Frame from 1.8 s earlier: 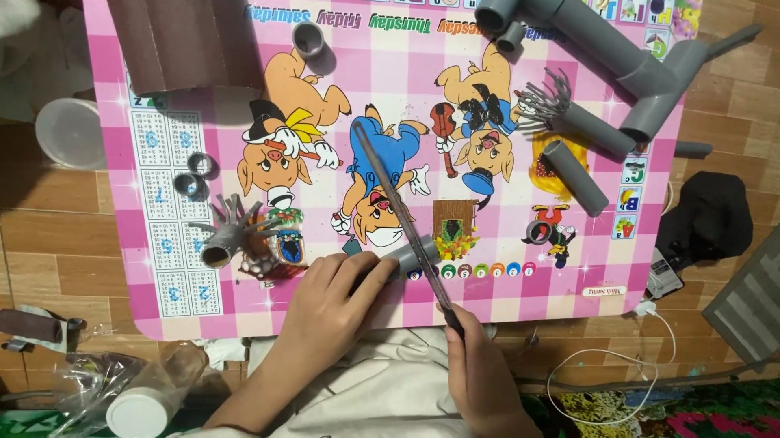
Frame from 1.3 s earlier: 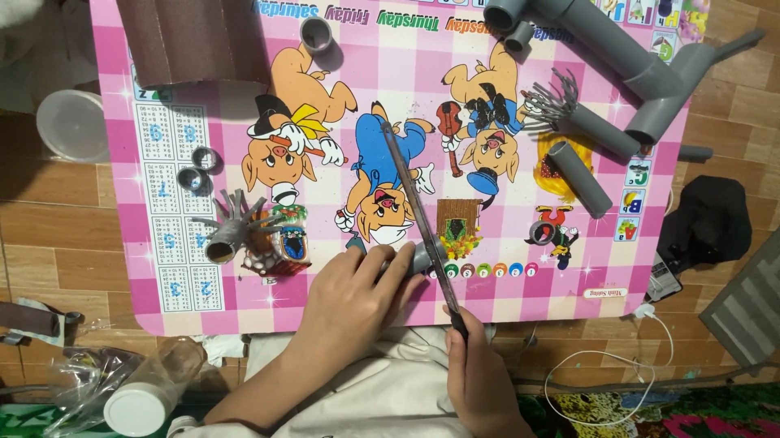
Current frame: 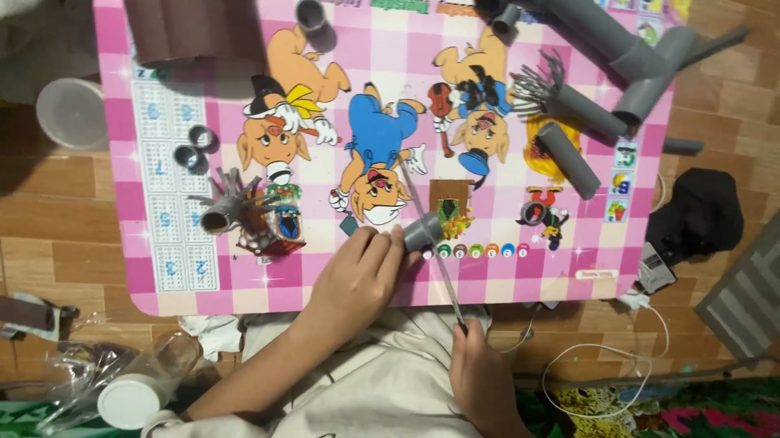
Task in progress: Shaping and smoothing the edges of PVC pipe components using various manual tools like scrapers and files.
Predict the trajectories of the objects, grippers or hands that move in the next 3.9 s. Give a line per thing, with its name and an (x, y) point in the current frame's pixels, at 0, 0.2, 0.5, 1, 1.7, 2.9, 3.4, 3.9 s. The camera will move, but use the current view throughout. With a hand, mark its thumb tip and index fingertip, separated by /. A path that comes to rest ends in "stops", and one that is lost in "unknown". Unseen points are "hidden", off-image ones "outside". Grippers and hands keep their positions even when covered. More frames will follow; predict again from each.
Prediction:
hacksaw with black handle: (435, 249) (418, 208) (436, 246) (435, 248) (430, 228) (454, 259) (642, 200) (448, 290)
short gray PVC pipe: (411, 238) (417, 255) (413, 251) (410, 245) (408, 239) (417, 261) (398, 234) (199, 433)
left hand: (418, 251)/(401, 227) (420, 270)/(404, 242) (420, 265)/(402, 237) (419, 260)/(398, 236) (418, 252)/(395, 235) (404, 276)/(412, 254) (380, 251)/(386, 225) (210, 379)/(154, 401)
right hand: (454, 335)/(459, 334) (438, 303)/(447, 301) (453, 338)/(461, 331) (461, 338)/(472, 331) (455, 325)/(465, 328) (481, 357)/(492, 353) (573, 329)/(540, 333) (504, 305)/(496, 287)

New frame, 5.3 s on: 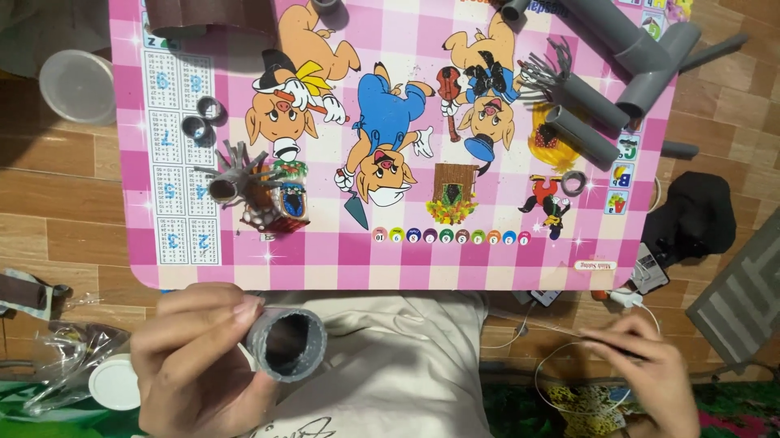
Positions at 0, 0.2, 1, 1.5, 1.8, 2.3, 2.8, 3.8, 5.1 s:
hacksaw with black handle: (555, 328) (597, 227) (508, 261) (530, 276) (507, 279) (538, 157) (438, 161) (419, 188) (447, 210)
short gray PVC pipe: (278, 341) (290, 336) (290, 311) (291, 305) (294, 301) (387, 245) (399, 176) (414, 182) (397, 166)
left hand: (276, 358)/(240, 316) (289, 351)/(251, 312) (292, 336)/(250, 295) (292, 331)/(250, 291) (294, 328)/(256, 287) (387, 263)/(377, 232) (403, 191)/(388, 164) (411, 197)/(402, 170) (400, 184)/(381, 157)
right hand: (594, 349)/(587, 324) (623, 312)/(632, 295) (541, 300)/(545, 281) (565, 312)/(572, 287) (564, 319)/(562, 291) (552, 249)/(564, 231) (465, 264)/(455, 247) (428, 276)/(439, 272) (461, 312)/(460, 307)

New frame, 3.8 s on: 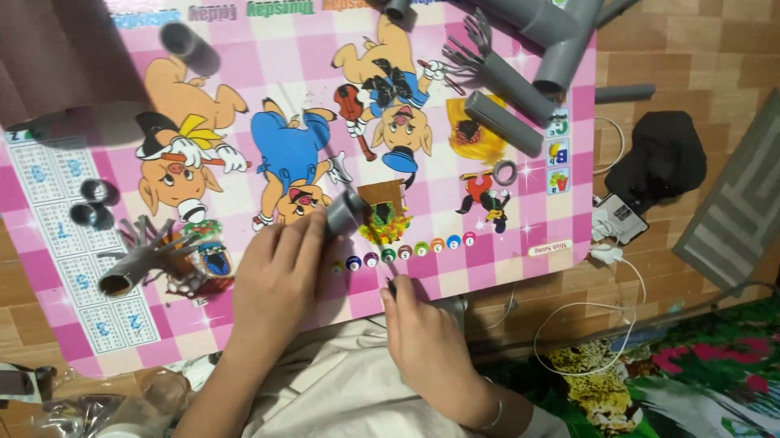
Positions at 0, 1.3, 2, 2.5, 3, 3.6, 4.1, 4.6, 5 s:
hacksaw with black handle: (356, 213) (394, 223) (388, 242) (400, 241) (369, 206) (392, 226) (394, 237) (393, 241) (383, 246)
short gray PVC pipe: (335, 220) (312, 209) (315, 209) (322, 213) (325, 219) (344, 237) (330, 238) (335, 227) (336, 233)
left hand: (336, 236)/(319, 212) (321, 227)/(294, 203) (322, 227)/(298, 200) (330, 227)/(303, 204) (324, 234)/(312, 212) (347, 248)/(330, 224) (319, 251)/(326, 220) (344, 240)/(320, 213) (337, 248)/(319, 216)
right hand: (382, 301)/(393, 294) (426, 326)/(427, 318) (426, 325)/(433, 319) (443, 334)/(447, 335) (414, 302)/(426, 298) (416, 327)/(430, 304) (428, 331)/(427, 326) (424, 322)/(427, 327) (412, 321)/(420, 310)

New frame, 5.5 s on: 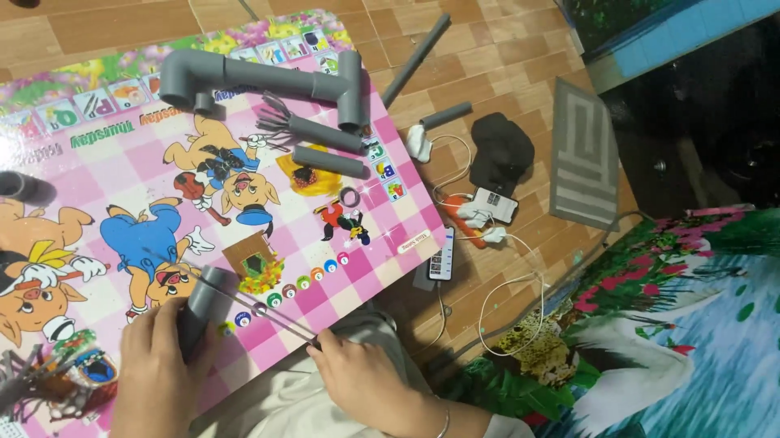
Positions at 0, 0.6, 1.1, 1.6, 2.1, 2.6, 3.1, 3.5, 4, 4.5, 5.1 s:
hacksaw with black handle: (256, 308) (253, 304) (243, 303) (252, 305) (273, 304) (278, 300) (279, 301) (275, 300) (272, 300) (282, 299) (281, 300)
left hand: (214, 334)/(180, 298) (213, 332)/(188, 296) (217, 336)/(184, 294) (210, 329)/(182, 301) (216, 319)/(184, 299) (205, 318)/(185, 298) (206, 319)/(179, 295) (205, 318)/(179, 300) (206, 319)/(177, 298) (201, 317)/(176, 295) (207, 321)/(173, 301)
right hand: (312, 355)/(324, 347) (312, 354)/(325, 346) (311, 356)/(325, 349) (311, 355)/(324, 351) (320, 357)/(328, 344) (326, 358)/(344, 353) (325, 349)/(336, 350) (320, 350)/(325, 337) (315, 350)/(324, 349) (333, 350)/(343, 343) (332, 343)/(340, 335)

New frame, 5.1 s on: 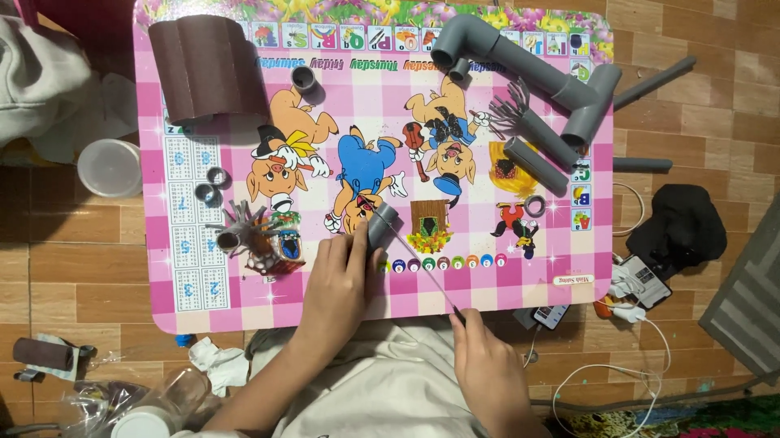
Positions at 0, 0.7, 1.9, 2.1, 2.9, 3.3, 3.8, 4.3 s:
hacksaw with black handle: (424, 265) (426, 262) (417, 220) (414, 221) (423, 241) (427, 262) (419, 233) (426, 243)
short gray PVC pipe: (375, 231) (401, 256) (413, 271) (413, 270) (419, 273) (411, 265) (417, 279) (425, 282)
left hand: (378, 253)/(364, 223) (380, 273)/(394, 243) (415, 285)/(403, 261) (414, 283)/(404, 259) (402, 285)/(405, 263) (393, 275)/(394, 254) (413, 294)/(406, 268) (411, 295)/(413, 273)
right hand: (452, 328)/(461, 325) (458, 339)/(473, 334) (448, 308)/(453, 311) (445, 309)/(452, 307) (441, 311)/(452, 316) (449, 349)/(458, 345) (441, 316)/(453, 318) (447, 323)/(455, 321)

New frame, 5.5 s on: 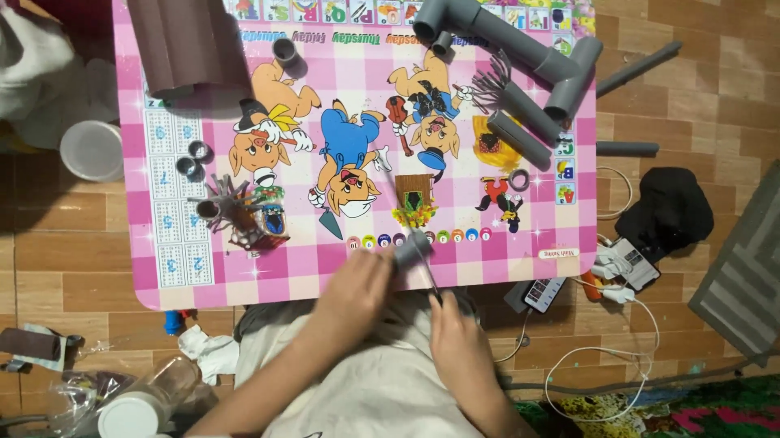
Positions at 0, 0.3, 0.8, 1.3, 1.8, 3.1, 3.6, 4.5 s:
hacksaw with black handle: (411, 229) (410, 242) (412, 238) (402, 218) (417, 248) (416, 256) (414, 255) (379, 177)
short gray PVC pipe: (405, 253) (396, 247) (395, 243) (401, 253) (393, 241) (388, 238) (389, 233) (379, 207)
left hand: (389, 270)/(393, 247) (373, 265)/(381, 242) (392, 259)/(381, 232) (395, 267)/(388, 243) (389, 254)/(381, 233) (384, 253)/(376, 231) (383, 251)/(373, 241) (377, 221)/(367, 205)
right hand: (429, 308)/(440, 313) (431, 313)/(441, 307) (426, 317)/(437, 310) (425, 293)/(435, 299) (433, 322)/(445, 326) (436, 326)/(449, 322) (429, 327)/(439, 325) (411, 235)/(426, 239)

